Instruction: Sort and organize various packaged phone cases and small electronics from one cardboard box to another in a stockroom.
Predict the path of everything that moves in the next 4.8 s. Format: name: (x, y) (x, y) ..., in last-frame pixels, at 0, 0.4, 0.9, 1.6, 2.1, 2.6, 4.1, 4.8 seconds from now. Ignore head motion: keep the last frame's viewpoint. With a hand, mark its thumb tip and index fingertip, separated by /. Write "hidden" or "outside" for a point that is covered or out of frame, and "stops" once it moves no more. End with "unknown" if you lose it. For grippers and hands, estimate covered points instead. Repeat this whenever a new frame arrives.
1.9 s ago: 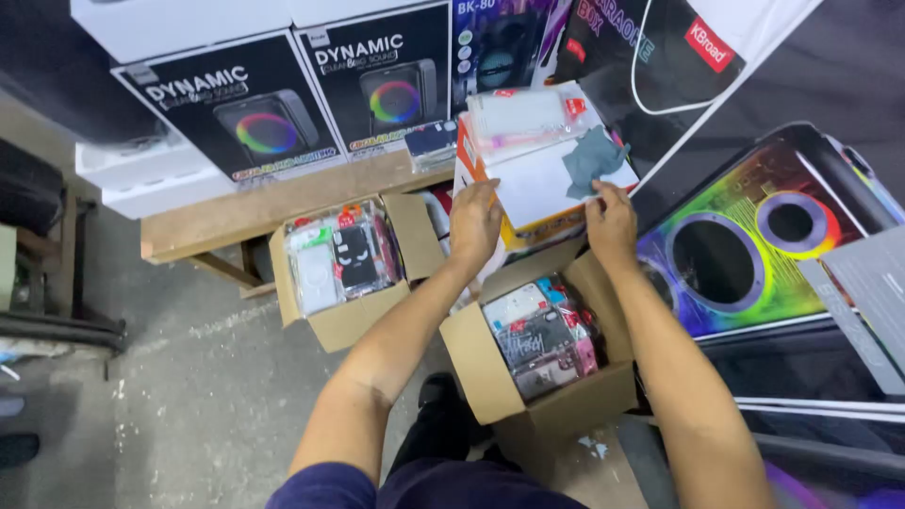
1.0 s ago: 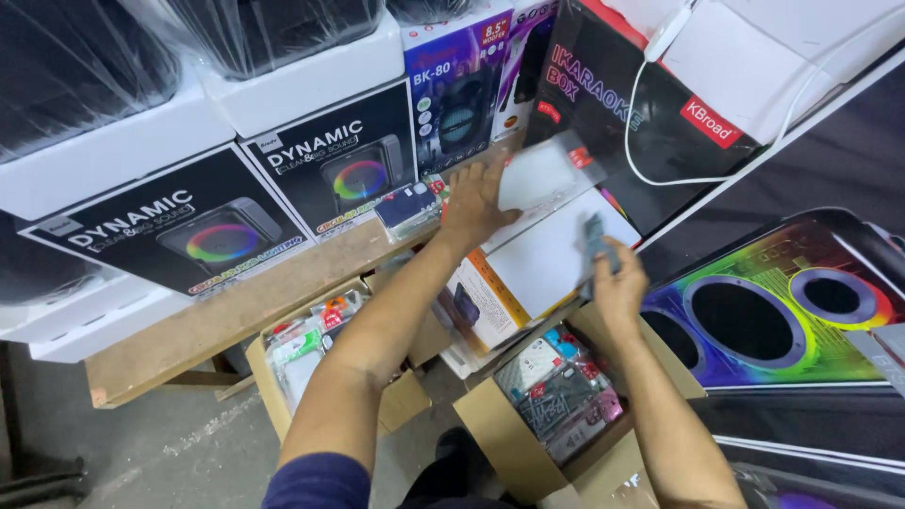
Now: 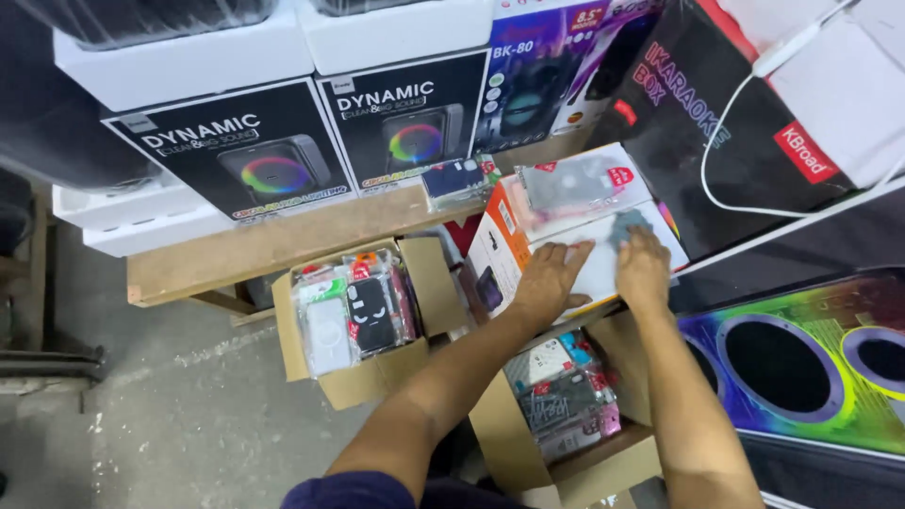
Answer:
grey cleaning cloth: (629, 226) (653, 272) (586, 258) (636, 225) (652, 246) (669, 269) (600, 200) (650, 200)
packaged translucent white phone case: (601, 260) (611, 261) (618, 240) (594, 246) (633, 274) (646, 424) (568, 405) (568, 405)
packaged grey phone case: (573, 184) (573, 184) (573, 184) (573, 184) (573, 184) hidden (537, 148) (601, 204)
left hand: (586, 304)/(588, 241) (589, 295)/(588, 258) (581, 224)/(575, 251) (571, 265)/(561, 240) (581, 313)/(598, 283) (582, 428)/(568, 404) (517, 182)/(505, 138) (573, 234)/(578, 161)
right hand: (623, 242)/(630, 227) (653, 287)/(654, 271) (594, 275)/(586, 262) (635, 243)/(631, 221) (723, 241)/(684, 227) (695, 405)/(700, 397) (600, 201)/(629, 183) (646, 203)/(658, 183)

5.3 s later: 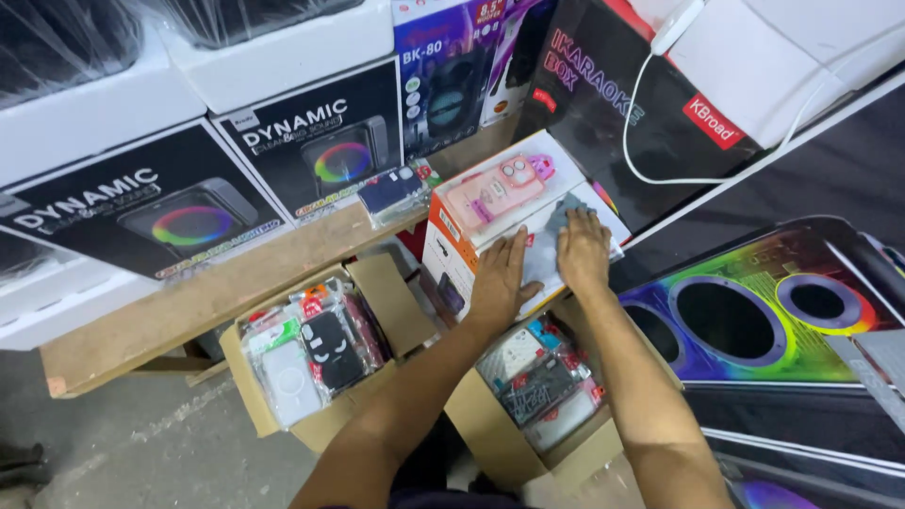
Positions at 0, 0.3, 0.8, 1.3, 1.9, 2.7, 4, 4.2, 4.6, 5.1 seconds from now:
grey cleaning cloth: (566, 215) (556, 216) (596, 255) (637, 254) (538, 214) hidden (561, 209) (561, 209) (561, 209) (539, 200)
packaged grey phone case: (549, 254) (541, 256) (555, 248) (559, 248) (531, 265) (569, 231) (515, 357) (512, 359) (504, 349) (504, 349)
packaged pink phone case: (499, 189) (499, 189) (499, 189) (499, 189) (499, 189) (499, 189) (499, 189) (499, 189) (499, 189) (475, 176)
left hand: (539, 289)/(521, 228) (536, 289)/(529, 238) (554, 299)/(536, 258) (554, 260)/(551, 258) (516, 277)/(509, 249) (524, 304)/(543, 283) (508, 437)/(488, 416) (511, 444)/(500, 421) (500, 388)/(498, 362) (462, 233)/(437, 174)
right hand: (563, 229)/(568, 211) (556, 230)/(555, 211) (602, 270)/(602, 256) (665, 268)/(661, 252) (537, 233)/(528, 214) (639, 237)/(606, 257) (584, 388)/(599, 366) (587, 393)/(590, 372) (588, 327)/(582, 311) (521, 233)/(528, 212)

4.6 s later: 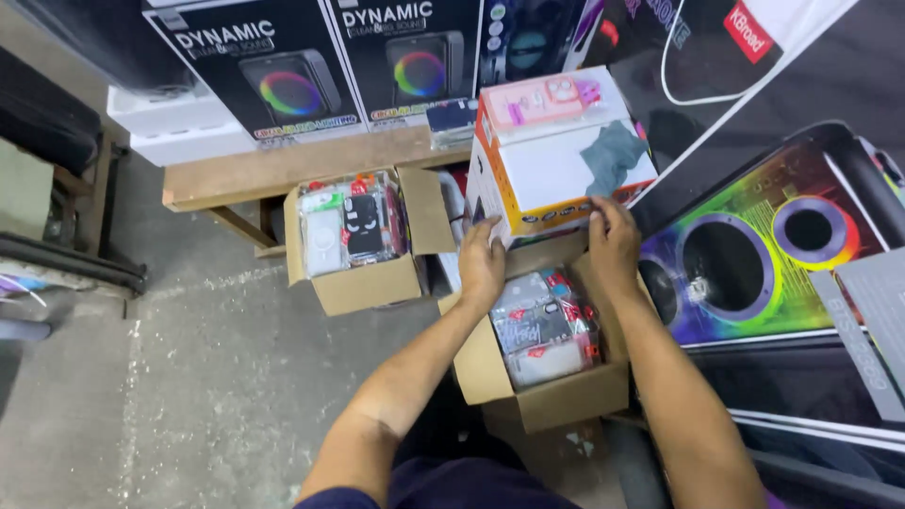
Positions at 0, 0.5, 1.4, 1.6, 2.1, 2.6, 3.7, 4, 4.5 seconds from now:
grey cleaning cloth: (611, 156) (595, 146) (562, 154) (588, 152) (616, 149) (642, 179) (597, 141) (622, 146) (614, 141)
packaged pink phone case: (540, 103) (534, 86) (592, 145) (586, 162) (576, 168) (598, 165) (564, 192) (567, 173) (598, 190)
left hand: (497, 244)/(501, 218) (506, 123)/(498, 60) (542, 167)/(540, 98) (546, 182)/(545, 106) (546, 181)/(551, 148) (564, 161)/(563, 148) (529, 164)/(523, 166) (530, 146)/(520, 152) (526, 189)/(545, 175)
right hand: (593, 214)/(591, 199) (562, 142)/(573, 124) (549, 148)/(547, 127) (571, 147)/(578, 123) (603, 139)/(611, 129) (643, 160)/(649, 153) (592, 143)/(595, 130) (620, 141)/(622, 137) (626, 168)/(628, 166)

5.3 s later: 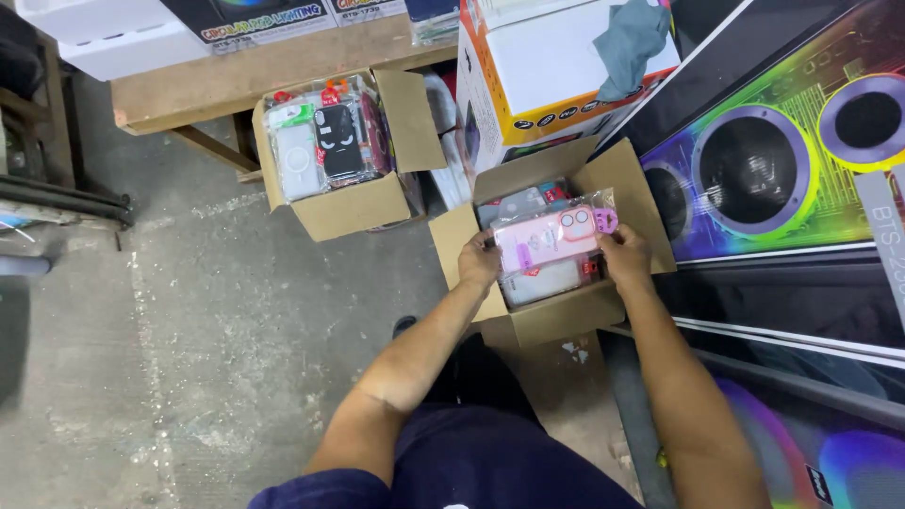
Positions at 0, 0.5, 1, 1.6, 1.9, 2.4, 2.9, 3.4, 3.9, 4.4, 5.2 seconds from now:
grey cleaning cloth: (631, 45) (631, 45) (631, 45) outside outside outside (615, 26) (649, 70) outside (603, 14) outside
packaged pink phone case: (550, 236) (539, 237) (526, 229) stops
packaged cream phone case with black ring: outside outside outside outside outside outside (560, 18) (566, 17) (559, 21) (539, 23) (555, 1)
left hand: (495, 245)/(495, 235) (496, 255)/(485, 234) (460, 113)/(457, 77) outside (510, 8)/outside (523, 40)/outside (530, 48)/(544, 8) (534, 52)/(549, 28) (497, 9)/outside (498, 4)/outside (497, 36)/(508, 13)
right hand: (601, 235)/(606, 230) (594, 242)/(611, 226) (594, 67)/(596, 44) outside outside (537, 3)/outside (604, 35)/(609, 13) (661, 56)/(662, 42) (510, 21)/outside (583, 19)/(592, 0) (609, 11)/outside

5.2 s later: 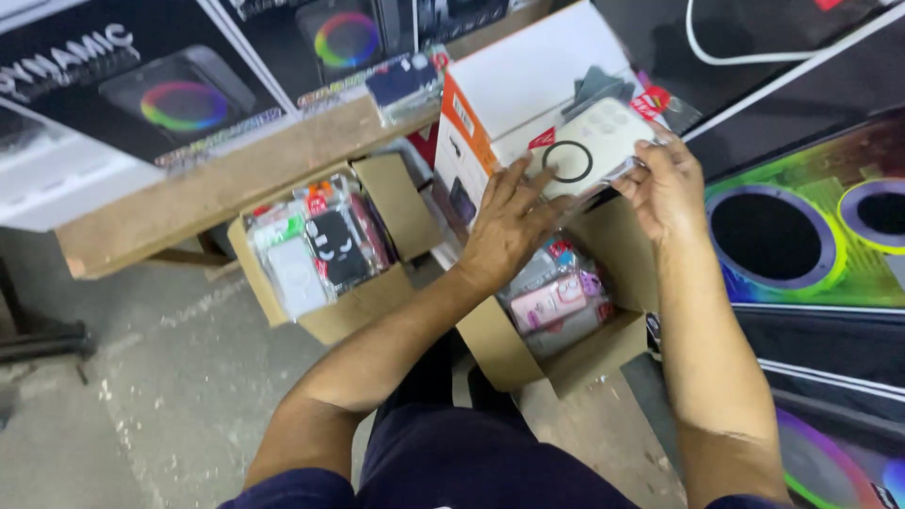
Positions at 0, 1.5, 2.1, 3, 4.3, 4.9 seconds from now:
grey cleaning cloth: (597, 91) (597, 91) (597, 91) (597, 91) (597, 91) (565, 88)
packaged cream phone case with black ring: (591, 147) (523, 272) (513, 256) stops
packaged navy phone case: (402, 78) (402, 78) (402, 78) (386, 80) (413, 53) (500, 55)
stack of packaged phone cases with green tabs: (406, 96) (406, 96) (406, 96) (390, 84) (393, 9) (498, 46)
left hand: (560, 215)/(572, 197) (491, 322)/(480, 304) (345, 166)/(344, 169) (321, 73)/(332, 90) (332, 34)/(308, 37) (466, 47)/(430, 58)
right hand: (644, 145)/(651, 129) (572, 306)/(569, 292) (389, 201)/(393, 190) (363, 45)/(387, 73) (381, 17)/(404, 8) (562, 54)/(584, 39)

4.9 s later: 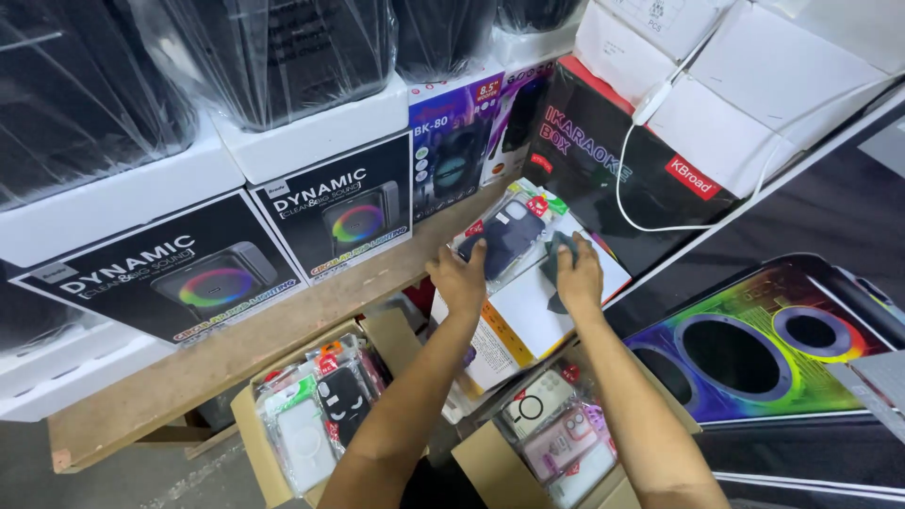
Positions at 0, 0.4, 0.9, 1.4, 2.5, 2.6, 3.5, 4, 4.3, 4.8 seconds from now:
grey cleaning cloth: (559, 262) (587, 258) (619, 305) (556, 271) (621, 315) (633, 301) (561, 286) (563, 257) stops
packaged navy phone case: (502, 236) (501, 228) (533, 300) (511, 302) (552, 316) (544, 302) (526, 301) (543, 309) (565, 358) (560, 413)
left hand: (488, 244)/(457, 250) (493, 236)/(480, 242) (526, 320)/(484, 303) (531, 359)/(517, 319) (530, 363)/(542, 340) (525, 343)/(522, 314) (490, 312)/(480, 296) (512, 379)/(526, 368) (544, 429)/(551, 416) (533, 463)/(519, 448)
right hand: (561, 248)/(574, 235) (593, 265)/(594, 254) (628, 322)/(631, 305) (566, 294)/(566, 274) (637, 325)/(630, 305) (648, 315)/(646, 292) (565, 306)/(562, 288) (602, 284)/(575, 282) (620, 363)/(620, 339) (624, 433)/(625, 412)

